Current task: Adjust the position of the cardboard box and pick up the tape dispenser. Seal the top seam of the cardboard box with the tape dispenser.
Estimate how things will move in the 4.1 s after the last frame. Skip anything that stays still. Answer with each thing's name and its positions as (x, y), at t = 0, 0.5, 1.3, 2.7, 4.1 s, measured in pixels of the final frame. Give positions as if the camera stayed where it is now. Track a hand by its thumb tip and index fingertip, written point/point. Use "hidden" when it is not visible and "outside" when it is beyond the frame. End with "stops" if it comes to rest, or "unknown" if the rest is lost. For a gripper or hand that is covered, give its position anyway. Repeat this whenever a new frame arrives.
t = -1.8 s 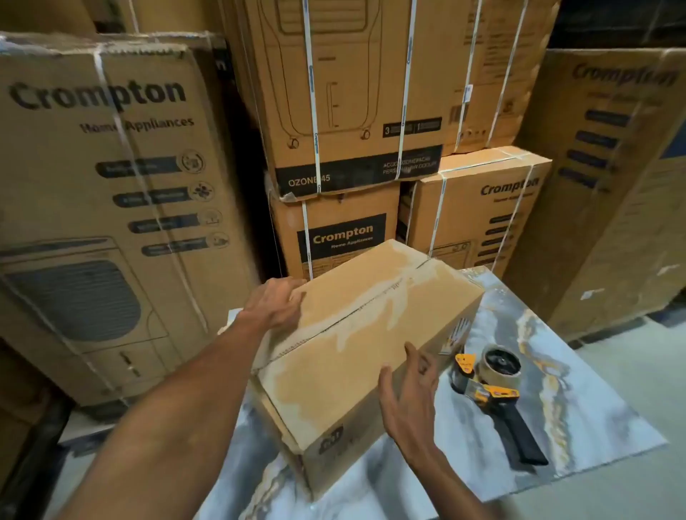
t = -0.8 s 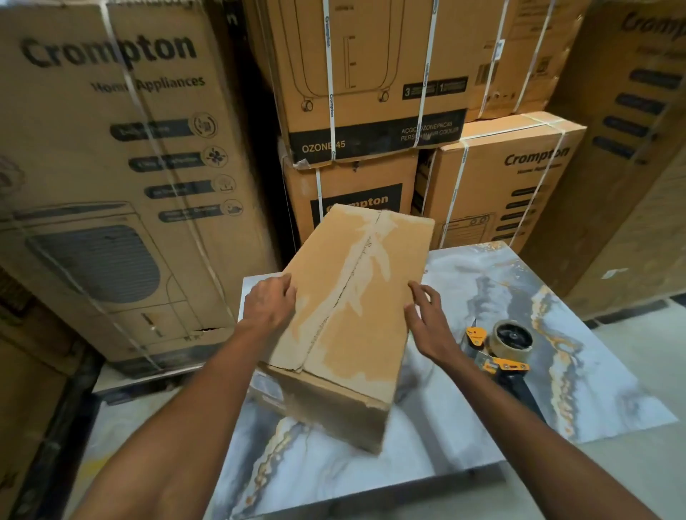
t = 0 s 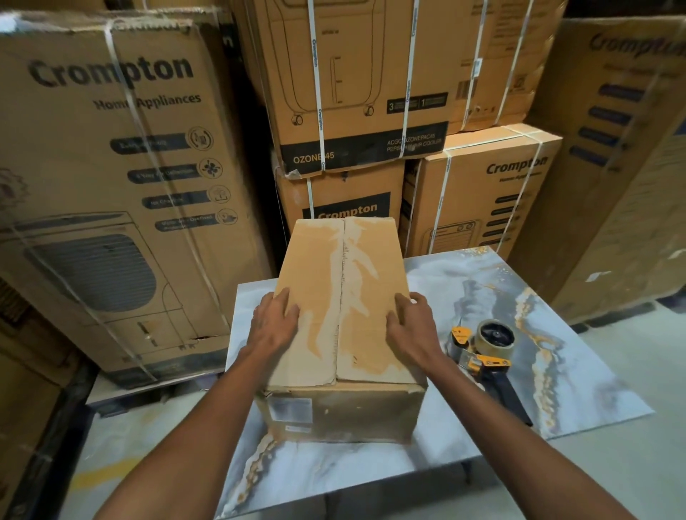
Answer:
plain brown cardboard box: (342, 324) (349, 338) (350, 354) (354, 333) (354, 333)
orange and black tape dispenser: (490, 361) (490, 361) (490, 361) (480, 347) (363, 188)
left hand: (294, 303)/(284, 289) (296, 322)/(282, 312) (316, 329)/(306, 305) (363, 295)/(362, 284) (308, 219)/(304, 208)
right hand: (393, 312)/(397, 299) (398, 321)/(393, 315) (433, 320)/(428, 314) (475, 373)/(477, 362) (363, 215)/(367, 185)

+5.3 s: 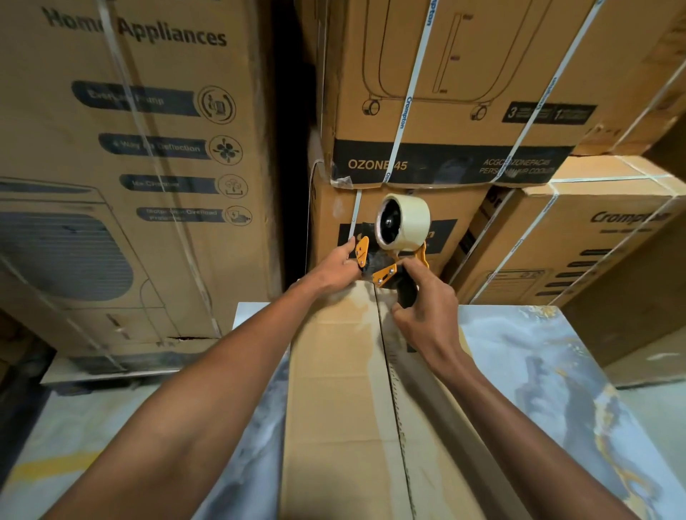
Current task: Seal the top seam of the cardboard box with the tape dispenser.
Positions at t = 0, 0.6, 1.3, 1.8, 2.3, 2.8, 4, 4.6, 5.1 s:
orange and black tape dispenser: (397, 255) (385, 267) (389, 306) (401, 341) (400, 346) (408, 389) (422, 473) (430, 511) outside
left hand: (359, 269)/(353, 236) (351, 277)/(348, 242) (353, 280)/(370, 262) (358, 297)/(370, 304) (360, 307)/(370, 312) (362, 311)/(382, 300) (378, 350)/(396, 331) (380, 392)/(401, 360) (380, 390)/(400, 362)
right hand: (400, 305)/(392, 275) (382, 329)/(388, 280) (384, 371)/(391, 317) (388, 416)/(395, 354) (389, 418)/(395, 354) (396, 468)/(403, 392) outside/(413, 464) outside/(422, 499) outside/(424, 507)

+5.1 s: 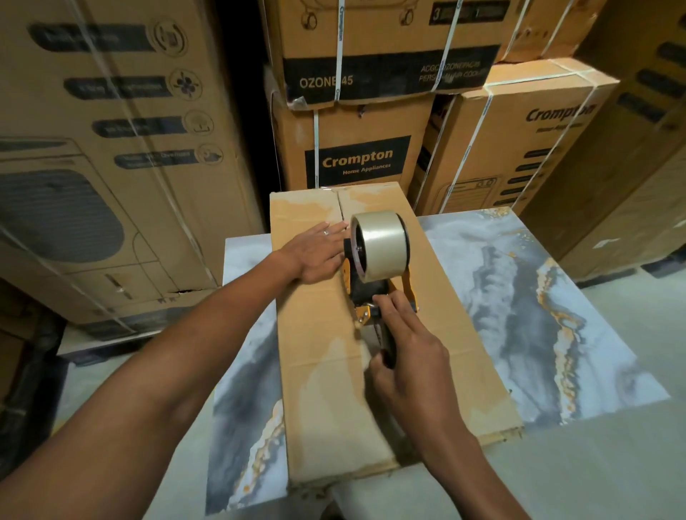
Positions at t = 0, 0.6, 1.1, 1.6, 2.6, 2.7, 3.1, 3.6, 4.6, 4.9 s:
orange and black tape dispenser: (378, 280) (397, 332) (395, 332) (403, 364) (417, 411) (418, 416) (446, 483) (464, 502) outside outside
left hand: (348, 253)/(364, 238) (349, 253)/(362, 229) (355, 292)/(372, 270) (356, 290)/(368, 264) (369, 344)/(383, 325) (370, 345)/(382, 327) (370, 342)/(384, 311) (397, 423)/(407, 376) (386, 461)/(381, 368) (391, 476)/(387, 379)
right hand: (378, 359)/(378, 295) (397, 442)/(395, 358) (398, 428)/(394, 351) (408, 471)/(403, 386) outside/(418, 428) outside/(418, 435) outside/(447, 508) outside outside outside

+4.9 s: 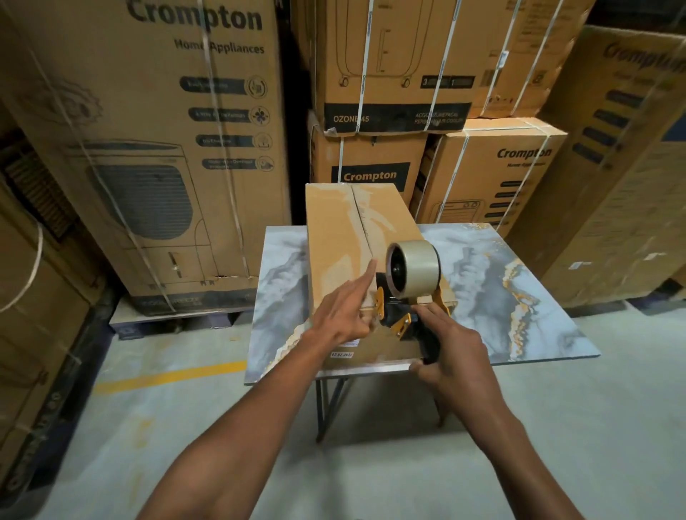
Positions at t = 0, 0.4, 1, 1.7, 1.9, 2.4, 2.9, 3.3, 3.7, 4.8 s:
orange and black tape dispenser: (412, 298) (414, 292) (424, 304) (433, 304) (433, 304) (434, 304) (434, 305) (433, 304) (437, 306) (506, 293)
left hand: (373, 326)/(373, 258) (374, 317)/(383, 263) (385, 322)/(392, 282) (378, 312)/(389, 284) (380, 317)/(391, 283) (380, 316)/(387, 287) (370, 323)/(378, 298) (375, 315)/(381, 291) (382, 310)/(389, 288) (386, 338)/(395, 302)
right hand: (415, 370)/(404, 310) (422, 362)/(408, 309) (439, 363)/(422, 313) (451, 356)/(436, 301) (450, 357)/(437, 299) (449, 356)/(437, 299) (449, 358)/(438, 298) (449, 357)/(436, 298) (458, 358)/(439, 300) (504, 327)/(500, 307)

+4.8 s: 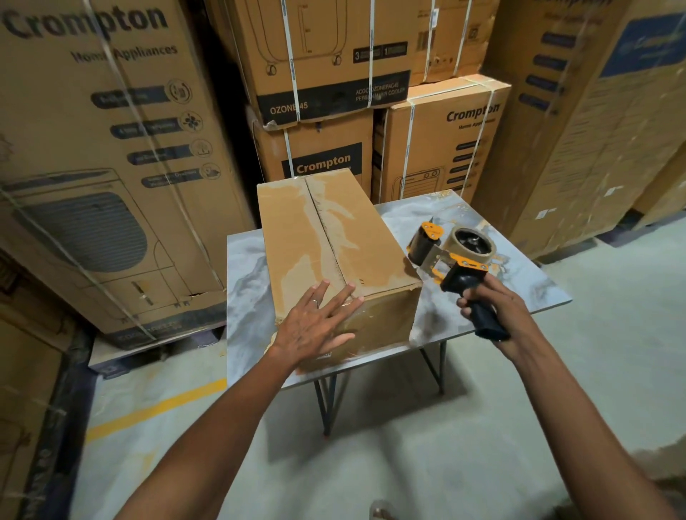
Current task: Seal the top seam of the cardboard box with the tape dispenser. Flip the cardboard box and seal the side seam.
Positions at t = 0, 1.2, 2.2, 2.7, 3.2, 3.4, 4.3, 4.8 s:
plain brown cardboard box: (334, 266) (334, 266) (296, 273) (298, 272) (298, 268) (293, 270) (290, 275) (291, 268)
orange and black tape dispenser: (461, 266) (445, 284) (445, 283) (445, 283) (445, 283) (445, 283) (445, 283) (448, 279)
left hand: (356, 332)/(359, 293) (323, 278)/(326, 258) (336, 287)/(317, 267) (235, 312)/(258, 261) (257, 311)/(264, 262) (290, 302)/(279, 264) (338, 306)/(308, 279) (388, 257)/(367, 237)
right hand: (467, 298)/(461, 278) (439, 301)/(450, 293) (374, 247)/(375, 235) (282, 320)/(289, 276) (307, 313)/(300, 277) (335, 304)/(318, 270) (380, 288)/(349, 263) (442, 275)/(449, 275)

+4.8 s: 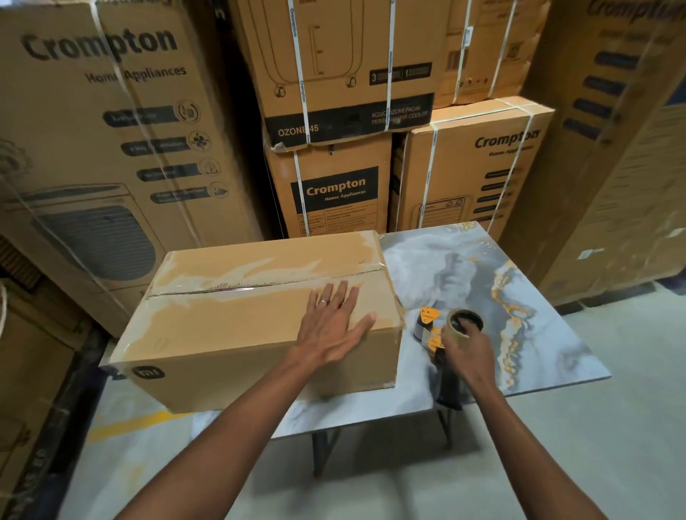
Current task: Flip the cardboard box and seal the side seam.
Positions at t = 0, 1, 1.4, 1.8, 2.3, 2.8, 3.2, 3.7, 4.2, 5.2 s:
plain brown cardboard box: (260, 316) (259, 327) (268, 330) stops
orange and black tape dispenser: (449, 341) (444, 328) (434, 282) (405, 229) (403, 196) (402, 205) (395, 204) (386, 206) (381, 211) (390, 232)
left hand: (372, 314)/(356, 284) (405, 282)/(393, 291) (373, 245)/(379, 232) (388, 216)/(382, 198) (354, 211)/(359, 197) (354, 220)/(372, 224) (355, 225)/(370, 230) (363, 231)/(366, 234) (361, 229)/(364, 232) (358, 248)/(371, 228)
right hand: (442, 335)/(452, 333) (436, 361)/(446, 343) (425, 308)/(432, 298) (397, 256)/(406, 241) (399, 226)/(407, 204) (401, 239)/(406, 204) (395, 244)/(397, 211) (388, 251)/(387, 217) (387, 259)/(383, 222) (393, 286)/(390, 245)

